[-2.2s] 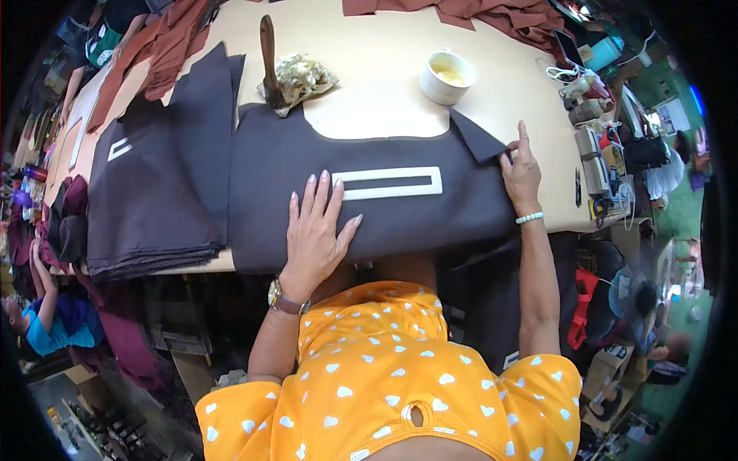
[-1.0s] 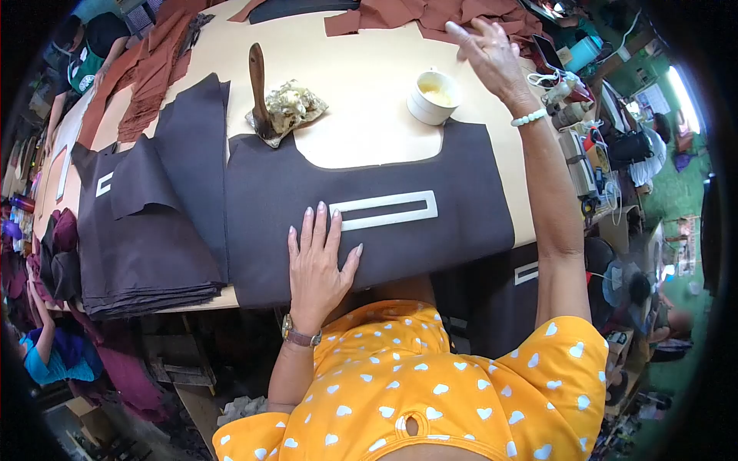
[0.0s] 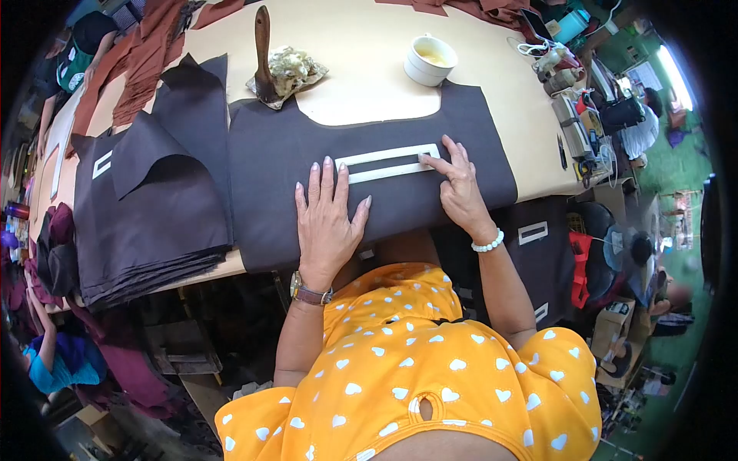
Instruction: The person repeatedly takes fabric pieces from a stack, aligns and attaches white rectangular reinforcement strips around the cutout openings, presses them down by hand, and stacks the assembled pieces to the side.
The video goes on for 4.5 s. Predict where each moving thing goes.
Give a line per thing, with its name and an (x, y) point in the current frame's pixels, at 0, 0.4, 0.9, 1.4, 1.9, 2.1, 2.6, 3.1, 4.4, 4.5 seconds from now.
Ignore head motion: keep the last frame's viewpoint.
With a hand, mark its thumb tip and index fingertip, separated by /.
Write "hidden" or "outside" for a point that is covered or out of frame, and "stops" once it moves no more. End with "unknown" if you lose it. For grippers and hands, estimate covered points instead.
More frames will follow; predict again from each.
dark fabric panel with white rectangular strip: (371, 179) (372, 175) (372, 176) (372, 177) (370, 177) (370, 176) (371, 174) (380, 180) (507, 283) (518, 315)
left hand: (364, 202)/(341, 167) (365, 202)/(342, 167) (364, 202)/(342, 166) (343, 198)/(317, 162) (324, 203)/(301, 163) (321, 204)/(292, 164) (319, 208)/(286, 164) (282, 172)/(246, 153) (465, 262)/(478, 242) (494, 285)/(503, 277)
right hand: (448, 183)/(422, 159) (441, 179)/(442, 150) (446, 175)/(438, 142) (440, 177)/(420, 146) (399, 182)/(382, 150) (380, 186)/(361, 154) (365, 190)/(334, 169) (470, 145)/(461, 119) (573, 292)/(593, 277) (576, 333)/(595, 318)

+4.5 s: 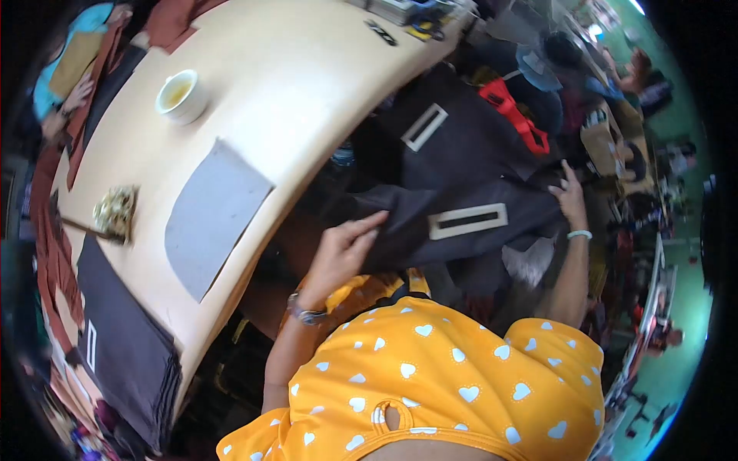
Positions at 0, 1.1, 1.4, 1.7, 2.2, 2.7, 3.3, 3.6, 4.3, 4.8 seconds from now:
dark fabric panel with white rectangular strip: (459, 225) (454, 188) (468, 173) stops
dark fabric panel with white rectangular strip: (121, 346) (121, 346) (121, 346) (121, 346) (121, 346) (110, 362) (167, 296) (197, 256) (201, 232) (209, 234)
left hand: (373, 235)/(381, 217) (389, 229)/(377, 193) (349, 215)/(326, 179) (159, 304)/(137, 297) (109, 289)/(101, 301) (90, 286)/(97, 297) (197, 213)/(196, 212) (196, 260)/(170, 252) (213, 263)/(178, 256) (213, 264)/(182, 253)
right hand: (553, 188)/(562, 157) (486, 109)/(496, 89) (376, 77)/(409, 43) (213, 207)/(204, 156) (216, 197)/(207, 157) (220, 196)/(210, 158) (209, 200)/(200, 143) (262, 140)/(263, 94) (234, 170)/(203, 161) (246, 170)/(220, 158)

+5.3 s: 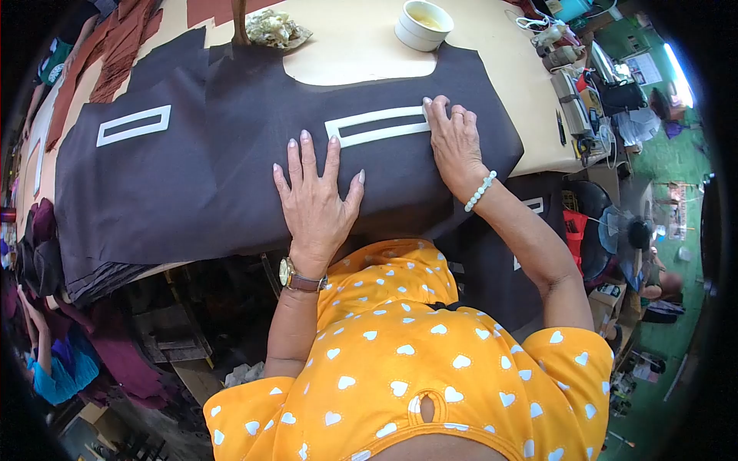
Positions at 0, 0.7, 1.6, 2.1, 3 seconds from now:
left hand: (356, 177)/(334, 140) (305, 174)/(287, 140) (321, 182)/(304, 147) stops
right hand: (446, 132)/(432, 100) (424, 141)/(407, 107) (352, 160)/(325, 132) (447, 142)/(429, 108) (347, 169)/(343, 140)

